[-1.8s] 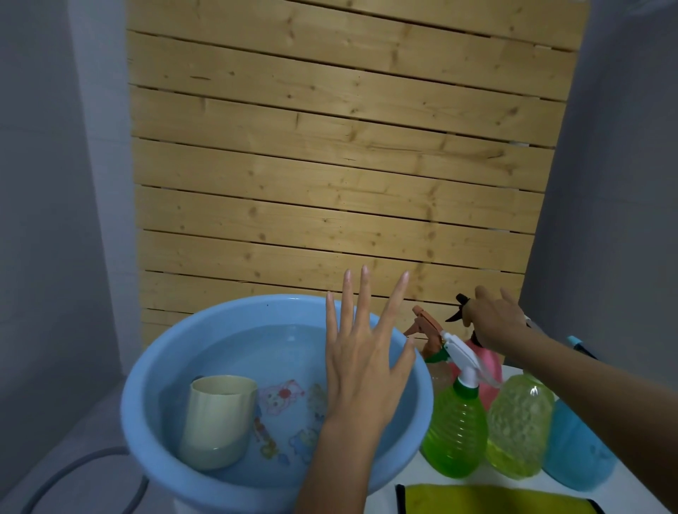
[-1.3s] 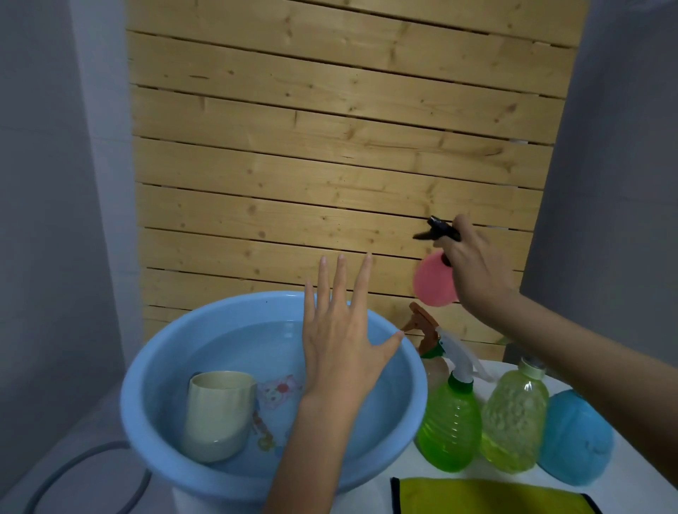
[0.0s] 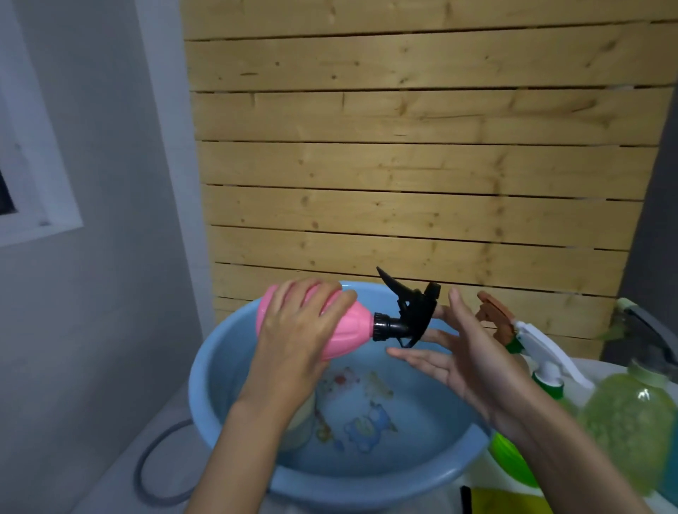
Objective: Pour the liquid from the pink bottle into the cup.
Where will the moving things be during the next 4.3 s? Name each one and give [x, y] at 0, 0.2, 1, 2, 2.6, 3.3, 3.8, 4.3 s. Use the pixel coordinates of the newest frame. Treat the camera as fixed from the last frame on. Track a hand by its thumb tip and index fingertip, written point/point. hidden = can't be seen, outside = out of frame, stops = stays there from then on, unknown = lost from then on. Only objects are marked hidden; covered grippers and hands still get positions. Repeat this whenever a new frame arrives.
pink plastic bottle: [318, 321] [317, 321] [324, 326] [326, 331] [332, 341] [340, 345] [343, 340] [352, 343]
black trigger spray head with tube: [413, 312] [415, 312] [412, 348] [416, 333] [419, 325] [456, 325] [513, 334] [623, 381]
left hand: [318, 354]/[345, 296] [322, 356]/[346, 295] [335, 375]/[352, 301] [331, 371]/[348, 302] [337, 387]/[354, 312] [341, 388]/[357, 313] [346, 382]/[352, 305] [341, 377]/[352, 306]
right hand: [445, 288]/[404, 307] [447, 290]/[407, 308] [428, 334]/[401, 335] [424, 337]/[405, 322] [406, 358]/[394, 316] [413, 358]/[433, 335] [473, 361]/[495, 343] [580, 413]/[611, 392]

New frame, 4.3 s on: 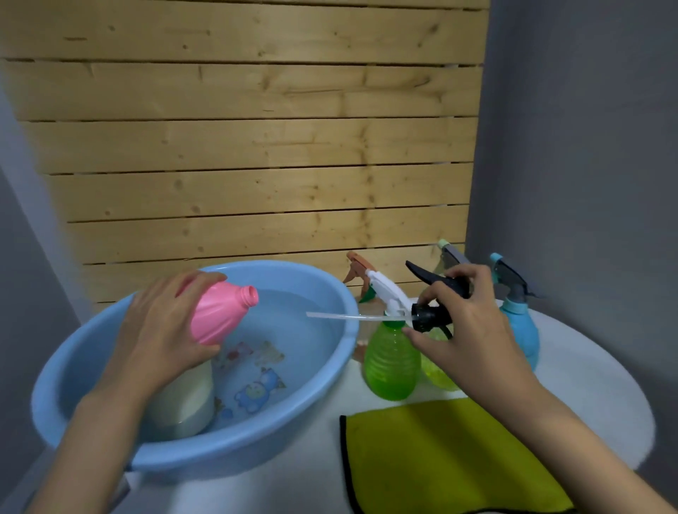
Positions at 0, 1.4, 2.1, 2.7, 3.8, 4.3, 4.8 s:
pink plastic bottle: [201, 313] [240, 307] [161, 297] [161, 300] [162, 316] [171, 333] [169, 356]
black trigger spray head with tube: [444, 302] [471, 404] [471, 404] hidden hidden hidden hidden
cream cup with metal ring handle: [181, 400] [181, 400] [181, 400] [173, 412] [245, 347] [244, 323] [221, 308]
left hand: [217, 350]/[221, 282] [253, 347]/[248, 276] [185, 320]/[146, 261] [190, 317]/[152, 266] [191, 326]/[152, 278] [198, 341]/[169, 291] [198, 367]/[176, 322]
right hand: [404, 331]/[421, 310] [328, 325]/[327, 314] [163, 380]/[194, 335] [198, 422]/[172, 395] [263, 356]/[226, 324] [231, 349]/[242, 304] [207, 326]/[222, 287]

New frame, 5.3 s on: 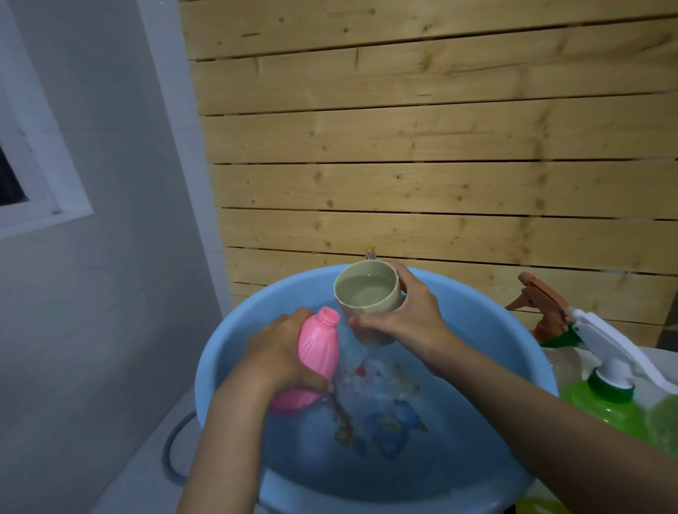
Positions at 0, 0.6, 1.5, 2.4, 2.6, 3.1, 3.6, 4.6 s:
pink plastic bottle: [308, 361] [307, 363] [308, 366] [307, 370] [307, 371] [308, 375] stops
left hand: [336, 388]/[320, 324] [327, 389]/[321, 320] [327, 393]/[321, 323] [326, 398]/[321, 326] stops
right hand: [343, 321]/[367, 269] [349, 327]/[363, 264] [350, 328]/[365, 258] [353, 328]/[364, 255] [354, 328]/[364, 255] [357, 330]/[360, 257] stops

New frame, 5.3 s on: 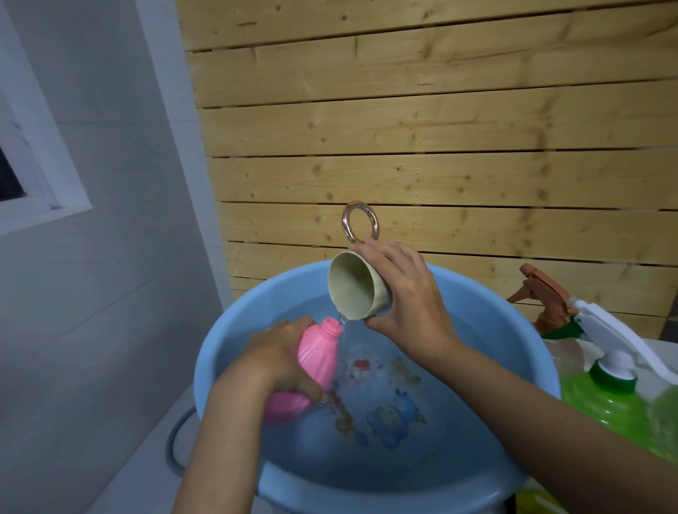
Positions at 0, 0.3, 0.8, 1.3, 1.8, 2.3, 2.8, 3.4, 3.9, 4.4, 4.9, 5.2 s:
pink plastic bottle: [307, 370] [307, 371] [308, 372] [308, 374] [310, 374] [313, 373] [321, 350] [319, 352] [322, 353] [319, 360] [315, 360] [319, 369]
cream cup with metal ring handle: [363, 283] [362, 283] [361, 281] [360, 277] [356, 278] [355, 273] [398, 324] [395, 352] [386, 346] [373, 303] [363, 287] [362, 282]
left hand: [325, 398]/[322, 332] [326, 398]/[322, 331] [326, 399]/[322, 333] [326, 400]/[324, 332] [330, 401]/[327, 333] [335, 401]/[329, 334] [347, 376]/[331, 311] [347, 377]/[328, 315] [350, 378]/[328, 316] [351, 373]/[321, 321] [343, 382]/[324, 323] [342, 395]/[330, 326]
right hand: [362, 318]/[355, 245] [363, 316]/[356, 241] [364, 313]/[352, 240] [358, 311]/[345, 242] [357, 307]/[330, 253] [366, 284]/[329, 257] [392, 336]/[366, 294] [387, 381]/[375, 323] [379, 374]/[372, 321] [347, 318]/[369, 268] [339, 313]/[361, 247] [336, 319]/[356, 244]

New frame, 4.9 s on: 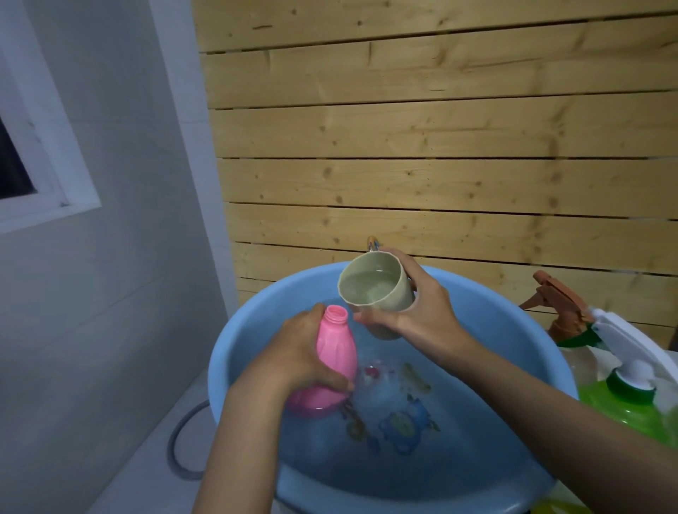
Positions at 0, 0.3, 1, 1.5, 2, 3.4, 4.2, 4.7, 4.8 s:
pink plastic bottle: [327, 364] [331, 372] [330, 373] [329, 371] [327, 374] [326, 378] stops
left hand: [355, 386]/[336, 326] [355, 399]/[342, 329] [355, 399]/[337, 336] [353, 393]/[335, 332] [352, 393]/[335, 337] [352, 398]/[335, 341] [350, 402]/[335, 341] stops
right hand: [353, 316]/[375, 251] [350, 322]/[371, 248] [354, 324]/[370, 247] [359, 321]/[372, 246] [364, 322]/[372, 247] [366, 323]/[367, 248] stops

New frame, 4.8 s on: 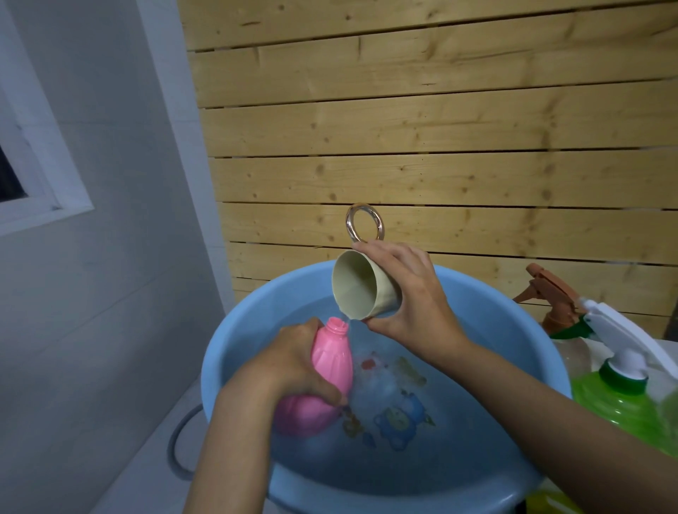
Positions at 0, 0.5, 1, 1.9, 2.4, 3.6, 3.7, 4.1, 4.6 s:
pink plastic bottle: [320, 378] [320, 379] [320, 380] [320, 380] [319, 381] [332, 368] [330, 369] [326, 370] [315, 371]
cream cup with metal ring handle: [368, 283] [368, 284] [365, 284] [365, 275] [359, 274] [399, 356] [400, 357] [388, 339] [372, 295]
left hand: [345, 401]/[330, 341] [347, 401]/[330, 343] [345, 401]/[330, 342] [347, 403]/[331, 342] [346, 405]/[331, 342] [367, 385]/[333, 331] [365, 387]/[332, 332] [358, 388]/[331, 328] [345, 389]/[319, 333]
right hand: [364, 318]/[357, 244] [363, 314]/[355, 244] [363, 315]/[352, 244] [360, 308]/[345, 243] [356, 298]/[330, 255] [399, 386]/[377, 331] [398, 389]/[378, 332] [368, 356]/[379, 311] [347, 315]/[369, 262]

